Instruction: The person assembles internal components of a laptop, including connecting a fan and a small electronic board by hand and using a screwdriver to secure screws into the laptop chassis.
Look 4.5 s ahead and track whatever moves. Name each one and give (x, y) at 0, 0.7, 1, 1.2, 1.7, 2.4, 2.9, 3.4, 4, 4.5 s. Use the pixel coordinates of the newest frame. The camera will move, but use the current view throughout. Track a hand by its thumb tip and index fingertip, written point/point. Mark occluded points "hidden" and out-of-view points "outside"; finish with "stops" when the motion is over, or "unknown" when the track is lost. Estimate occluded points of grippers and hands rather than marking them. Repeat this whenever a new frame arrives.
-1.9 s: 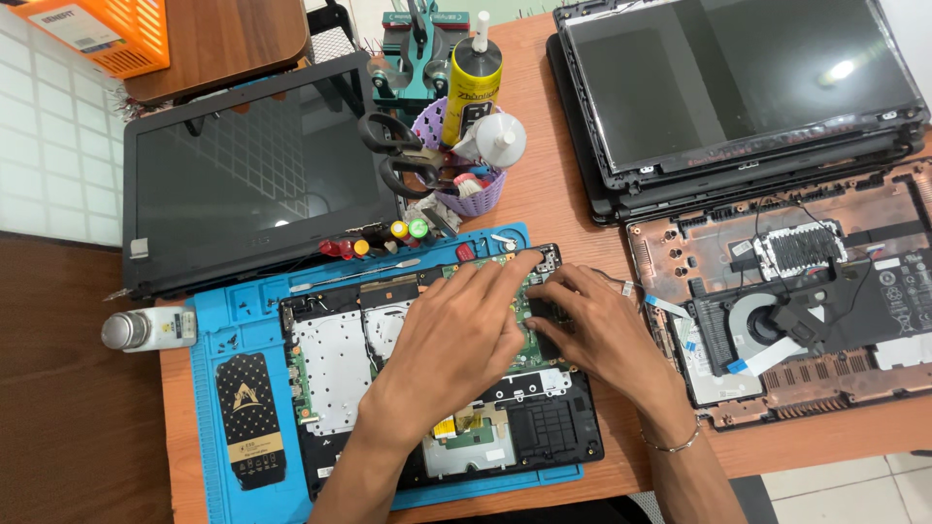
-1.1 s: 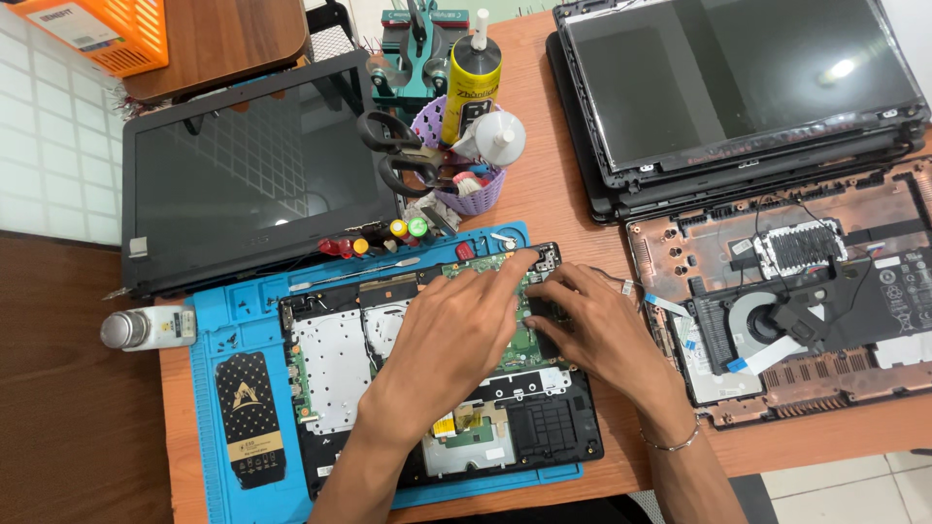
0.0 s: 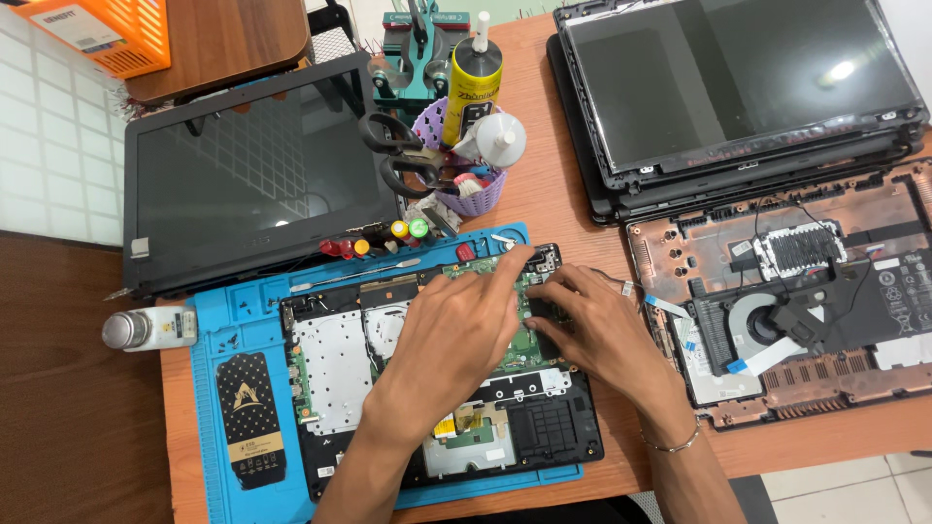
lime-green screwdriver with black cap: hidden hidden hidden hidden hidden hidden hidden (463, 317) (383, 350) (296, 390)
left hand: (511, 299)/(522, 250) (507, 299)/(516, 256) (502, 296)/(509, 254) (501, 295)/(508, 256) (499, 298)/(506, 256) (507, 299)/(511, 254) (509, 303)/(520, 251) (469, 316)/(470, 268) (376, 352)/(372, 309) (285, 394)/(270, 357)
right hand: (532, 327)/(534, 294) (530, 327)/(532, 298) (535, 332)/(529, 314) (529, 327)/(530, 300) (531, 327)/(531, 311) (532, 328)/(532, 295) (532, 325)/(540, 303) (534, 323)/(546, 310) (482, 335)/(533, 339) (418, 345)/(415, 331)

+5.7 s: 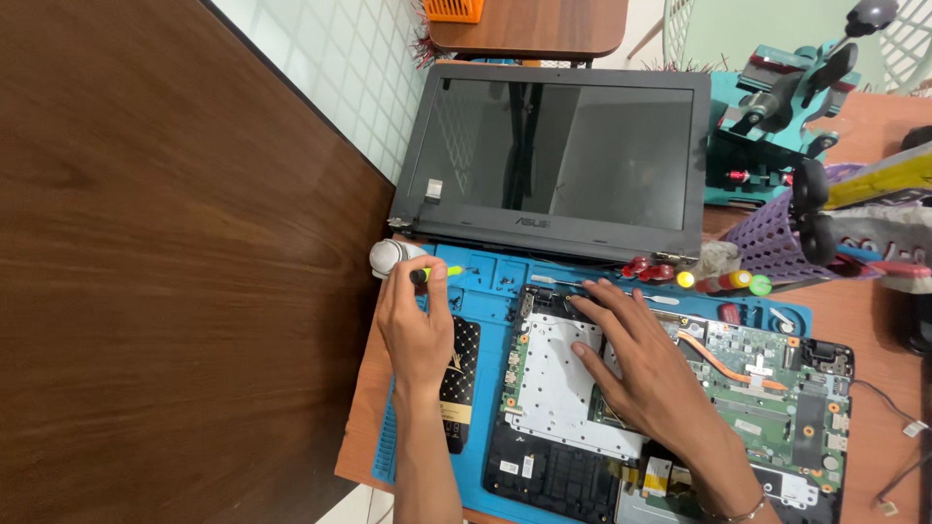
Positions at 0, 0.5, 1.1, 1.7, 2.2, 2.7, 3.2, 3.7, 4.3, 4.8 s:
lime-green screwdriver with black cap: (447, 272) (448, 276) (514, 328) (543, 345) (592, 358) (668, 368) (741, 379) (806, 365) (789, 329) (792, 326)
left hand: (439, 265)/(435, 265) (433, 268)/(432, 269) (484, 308)/(493, 316) (515, 324)/(523, 330) (565, 336)/(569, 341) (634, 345)/(637, 345) (715, 355)/(710, 354) (805, 351)/(786, 345) (810, 327)/(787, 323) (817, 324)/(795, 321)
right hand: (577, 351)/(576, 299) (579, 350)/(579, 300) (581, 362)/(587, 332) (608, 376)/(612, 360) (655, 387)/(660, 374) (721, 399)/(724, 386) (768, 407)/(771, 391) (790, 398)/(816, 354) (776, 390)/(792, 365) (771, 389)/(786, 366)

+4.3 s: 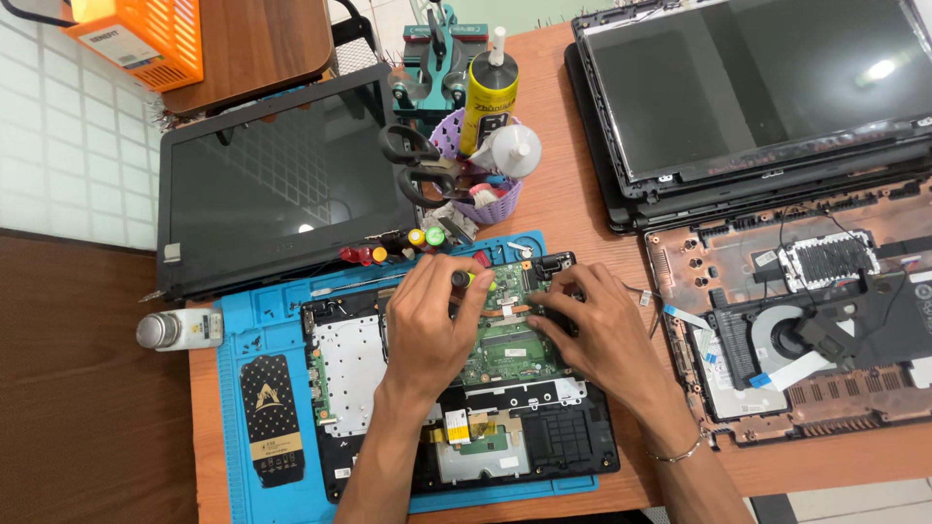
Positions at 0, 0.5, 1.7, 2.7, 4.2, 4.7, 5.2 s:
lime-green screwdriver with black cap: (475, 282) (476, 279) (473, 271) (475, 274) (475, 306) hidden hidden
left hand: (488, 274)/(475, 277) (493, 268)/(477, 274) (492, 262)/(474, 266) (494, 272)/(475, 271) (495, 296)/(461, 307) (489, 279)/(469, 285) (486, 274)/(470, 289)

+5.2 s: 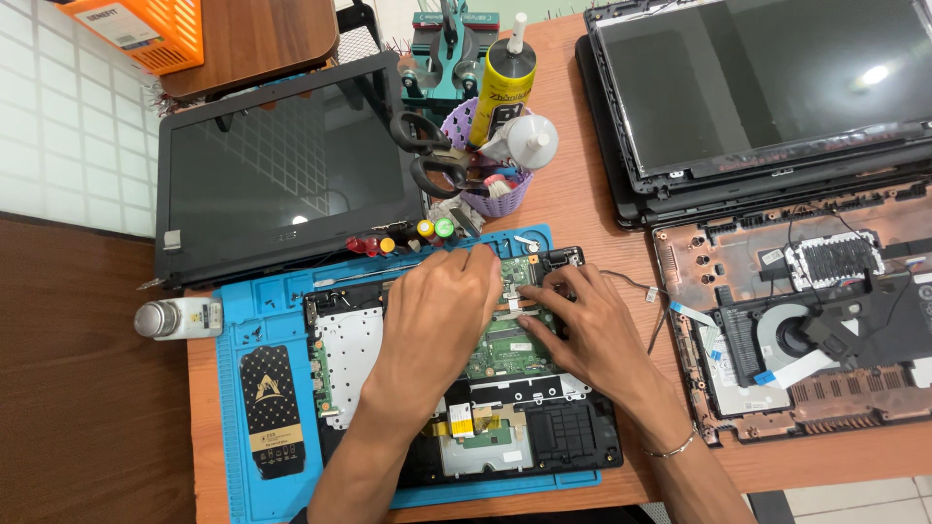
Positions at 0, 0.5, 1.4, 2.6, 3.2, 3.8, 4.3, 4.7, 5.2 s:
left hand: (493, 266)/(476, 281) (473, 288)/(490, 261) (499, 284)/(484, 275) (481, 288)/(484, 266) (489, 305)/(492, 268) (493, 299)/(493, 274) (485, 294)/(486, 274) (500, 296)/(507, 269) (502, 291)/(507, 266)
right hand: (523, 324)/(523, 291) (523, 323)/(523, 290) (522, 322)/(522, 289) (524, 323)/(524, 291) (524, 323)/(528, 291) (525, 323)/(529, 291) (531, 323)/(533, 289) (537, 322)/(536, 292) (547, 322)/(537, 295)

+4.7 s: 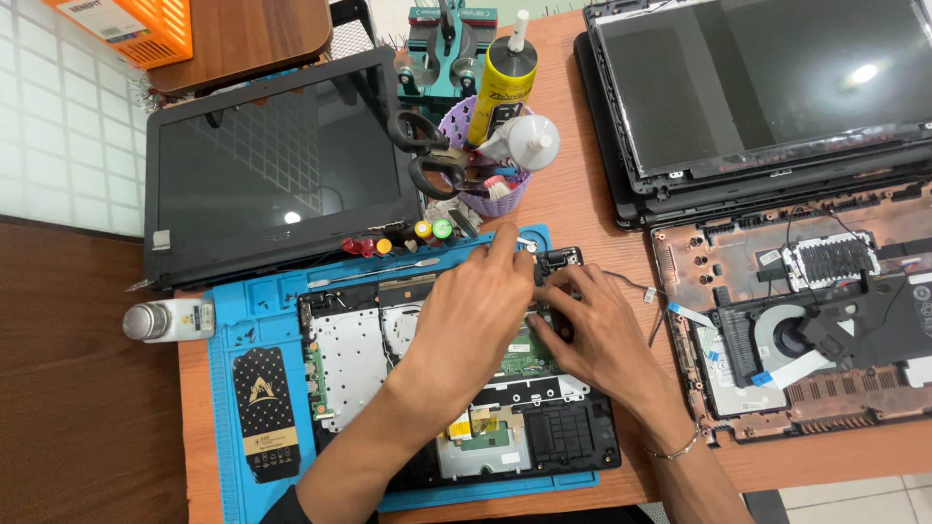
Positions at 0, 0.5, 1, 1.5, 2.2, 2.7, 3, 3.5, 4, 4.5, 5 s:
left hand: (500, 297)/(507, 270) (503, 291)/(508, 267) (497, 293)/(505, 271) (495, 289)/(496, 268) (497, 288)/(501, 268) (490, 286)/(494, 264) (490, 284)/(494, 269) (484, 292)/(492, 272) (483, 295)/(487, 279) (484, 295)/(467, 286) (354, 344)/(351, 349)

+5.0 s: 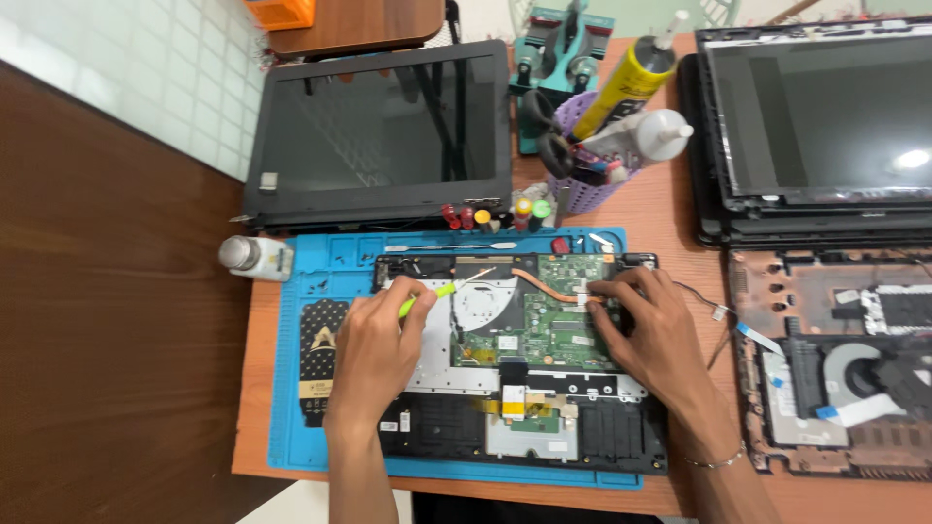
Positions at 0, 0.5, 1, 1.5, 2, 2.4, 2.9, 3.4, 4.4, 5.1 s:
lime-green screwdriver with black cap: (440, 293) (402, 323) (357, 336) (363, 337) (449, 287) (493, 237) (498, 217) stops
left hand: (430, 293)/(423, 299) (395, 330)/(391, 330) (351, 346)/(346, 350) (352, 349)/(344, 346) (441, 293)/(427, 279) (497, 233)/(483, 214) (504, 213)/(495, 199) (505, 215)/(496, 201) (510, 227)/(496, 178) (500, 322)/(503, 279)
right hand: (593, 309)/(594, 289) (535, 309)/(534, 277) (527, 313)/(515, 282) (526, 315)/(516, 282) (547, 298)/(544, 271) (560, 297)/(559, 272) (564, 296)/(563, 271) (566, 295)/(565, 270) (562, 293)/(561, 270) (556, 303)/(555, 288)

